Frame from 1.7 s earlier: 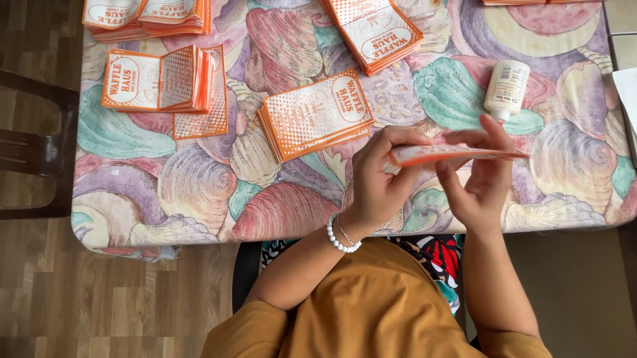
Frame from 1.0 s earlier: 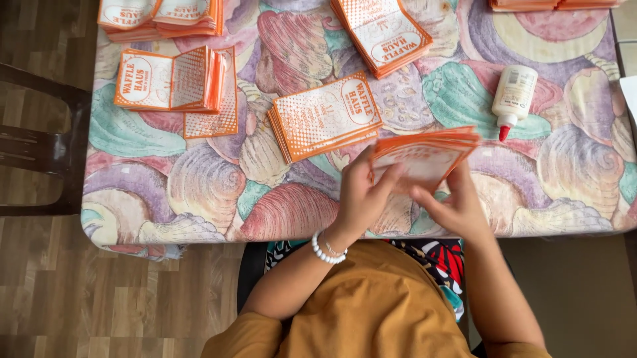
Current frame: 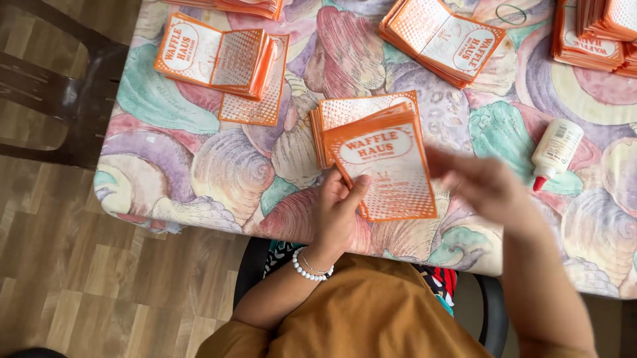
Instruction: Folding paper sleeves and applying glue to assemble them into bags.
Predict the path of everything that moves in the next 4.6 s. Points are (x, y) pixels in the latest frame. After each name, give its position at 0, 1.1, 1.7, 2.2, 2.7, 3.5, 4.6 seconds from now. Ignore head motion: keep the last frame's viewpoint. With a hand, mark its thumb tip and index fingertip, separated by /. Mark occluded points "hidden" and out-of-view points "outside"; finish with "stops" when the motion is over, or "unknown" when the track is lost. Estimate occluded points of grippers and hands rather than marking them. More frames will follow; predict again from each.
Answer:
thin stack of orange Waffle Haus sleeves: (386, 164) (425, 209) (417, 207) (424, 208) (415, 212) stops
left hand: (367, 177)/(366, 166) (407, 207)/(401, 198) (399, 208)/(396, 200) (410, 211)/(404, 205) (402, 211)/(397, 203) (395, 207)/(389, 198) (391, 213)/(386, 207)
right hand: (449, 168)/(431, 143) (484, 219)/(509, 200) (474, 227)/(496, 209) (463, 235)/(478, 210) (473, 230)/(501, 206) (458, 232)/(475, 232) (493, 214)/(507, 215)

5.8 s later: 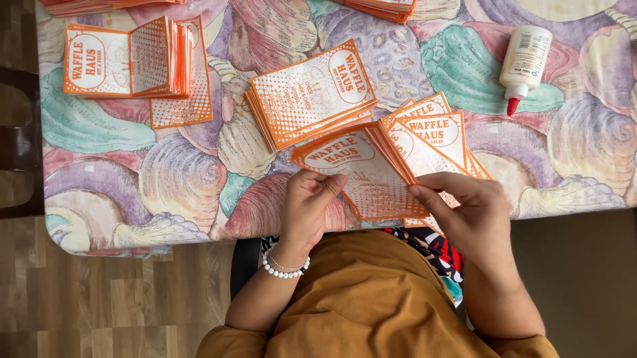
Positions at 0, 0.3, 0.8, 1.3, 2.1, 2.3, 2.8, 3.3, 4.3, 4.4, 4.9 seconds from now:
thin stack of orange Waffle Haus sleeves: (363, 174) (368, 171) (368, 173) (366, 173) (364, 172) (366, 169) (375, 168) (407, 139) stops
curled bundle of orange sleeves: (127, 60) (127, 60) (127, 60) (127, 60) (127, 60) (127, 60) (127, 60) (127, 60) (127, 60) (127, 60) (105, 35)
single orange Waffle Haus sleeve: hidden hidden hidden hidden hidden hidden hidden (336, 163) (256, 65) (251, 65) (214, 71)
left hand: (345, 180)/(341, 178) (344, 179)/(338, 170) (348, 177)/(341, 170) (345, 180)/(341, 171) (343, 178)/(340, 169) (344, 179)/(341, 171) (347, 183)/(345, 184) (313, 180)/(311, 163) (154, 98)/outside (138, 103)/outside (113, 74)/outside
right hand: (415, 189)/(419, 187) (426, 183)/(442, 180) (429, 178)/(424, 165) (453, 154)/(468, 149) (465, 154)/(468, 153) (462, 145)/(471, 133) (423, 168)/(428, 165) (456, 145)/(463, 149) (266, 33)/(260, 3) (260, 37)/(252, 8) (196, 32)/outside

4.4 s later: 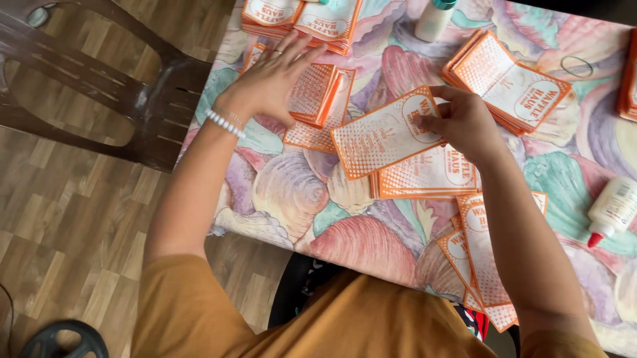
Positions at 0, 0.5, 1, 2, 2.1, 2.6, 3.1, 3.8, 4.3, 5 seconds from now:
thin stack of orange Waffle Haus sleeves: (488, 254) (488, 254) (488, 254) (521, 254) (530, 252) (586, 268) (581, 257) (444, 158) (458, 158) hidden
thick stack of orange Waffle Haus sleeves: (428, 173) (428, 173) (428, 173) (428, 173) (428, 173) (428, 173) (428, 173) (428, 173) (428, 173) (442, 164)
curled bundle of orange sleeves: (294, 85) (289, 70) (290, 62) (293, 88) stops
single orange Waffle Haus sleeve: (388, 131) (346, 117) (327, 120) (327, 127) stops
left hand: (290, 127)/(325, 50) (287, 103)/(294, 20) (281, 94)/(272, 6) (496, 275)/(473, 224) (503, 272)/(474, 219) (557, 263)/(555, 210) (535, 248)/(542, 229) (383, 168)/(371, 140) (399, 221)/(428, 126) (391, 206)/(426, 122)
right hand: (415, 121)/(414, 96) (351, 89)/(347, 59) (341, 67)/(336, 52) (515, 259)/(541, 225) (524, 262)/(553, 226) (553, 263)/(591, 244) (558, 259)/(618, 243) (473, 155)/(488, 131) (476, 153)/(493, 133) (474, 164)/(487, 138)

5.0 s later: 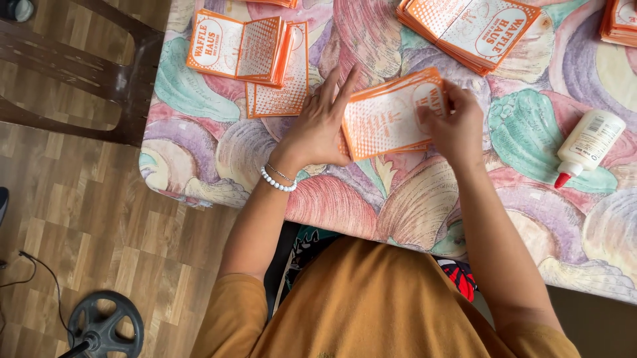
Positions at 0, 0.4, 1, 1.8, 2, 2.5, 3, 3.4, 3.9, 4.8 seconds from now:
thick stack of orange Waffle Haus sleeves: (394, 114) (385, 126) (406, 147) (408, 153) (414, 154) (467, 152) (465, 152) (470, 145) (454, 175) (491, 144)
banded bundle of orange sleeves: (468, 22) (468, 22) (468, 22) (468, 22) (468, 22) (468, 22) (468, 22) (468, 22) (471, 27) outside
small tan rubber band: hidden hidden hidden hidden (345, 158) hidden hidden hidden (382, 123) (382, 123)
left hand: (342, 161)/(357, 68) (353, 172)/(362, 75) (348, 161)/(399, 118) (362, 174)/(360, 135) (359, 160)/(359, 136) (357, 117)/(366, 106) (428, 134)/(437, 107) (451, 106)/(445, 94) (426, 47)/outside outside
right hand: (424, 110)/(438, 80) (404, 129)/(441, 82) (406, 147)/(434, 80) (430, 166)/(437, 145) (433, 157)/(442, 151) (494, 158)/(507, 160) (479, 172)/(509, 140) (495, 163)/(516, 133) (493, 175)/(502, 150) (524, 158)/(541, 153)

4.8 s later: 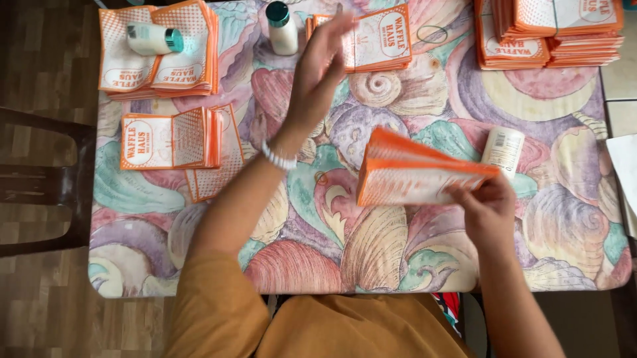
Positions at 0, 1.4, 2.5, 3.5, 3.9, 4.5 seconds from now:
thick stack of orange Waffle Haus sleeves: (423, 174) (374, 137) (379, 133) (372, 130) stops
left hand: (351, 60)/(355, 18) (325, 141)/(331, 134) (330, 129)/(332, 133) (331, 139)/(336, 128) (326, 144)/(334, 132) (325, 146)/(331, 134)
right hand: (450, 186)/(462, 180) (403, 134)/(409, 121) (408, 134)/(418, 124) (342, 133)/(335, 129) (348, 139)/(332, 132) (343, 139)/(332, 133)

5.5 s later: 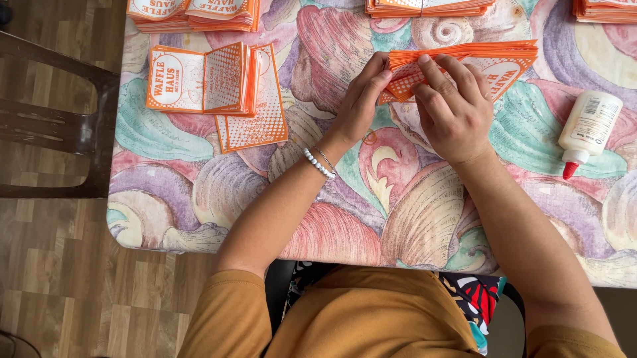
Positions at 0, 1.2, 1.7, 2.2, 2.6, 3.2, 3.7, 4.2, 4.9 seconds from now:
thick stack of orange Waffle Haus sleeves: (458, 70) (453, 65) (435, 63) (423, 69) (430, 67) (428, 65) (430, 61) stops
small stack of orange Waffle Haus sleeves: hidden (495, 113) (506, 239) (476, 216) stops
small white bottle with green cap: outside outside outside outside outside outside outside outside (450, 47)
left hand: (388, 70)/(405, 73) (391, 74)/(400, 72) (388, 52)/(390, 63) (381, 52)/(382, 65) (414, 54)/(390, 27) (415, 104)/(465, 20) (430, 71)/(444, 13) outside (432, 109)/outside
right hand: (419, 86)/(418, 89) (446, 100)/(437, 107) (481, 209)/(459, 158) (452, 191)/(432, 166) (453, 190)/(435, 164) (452, 191)/(435, 164) (455, 189)/(449, 182) (459, 189)/(446, 181) (456, 192)/(454, 185)

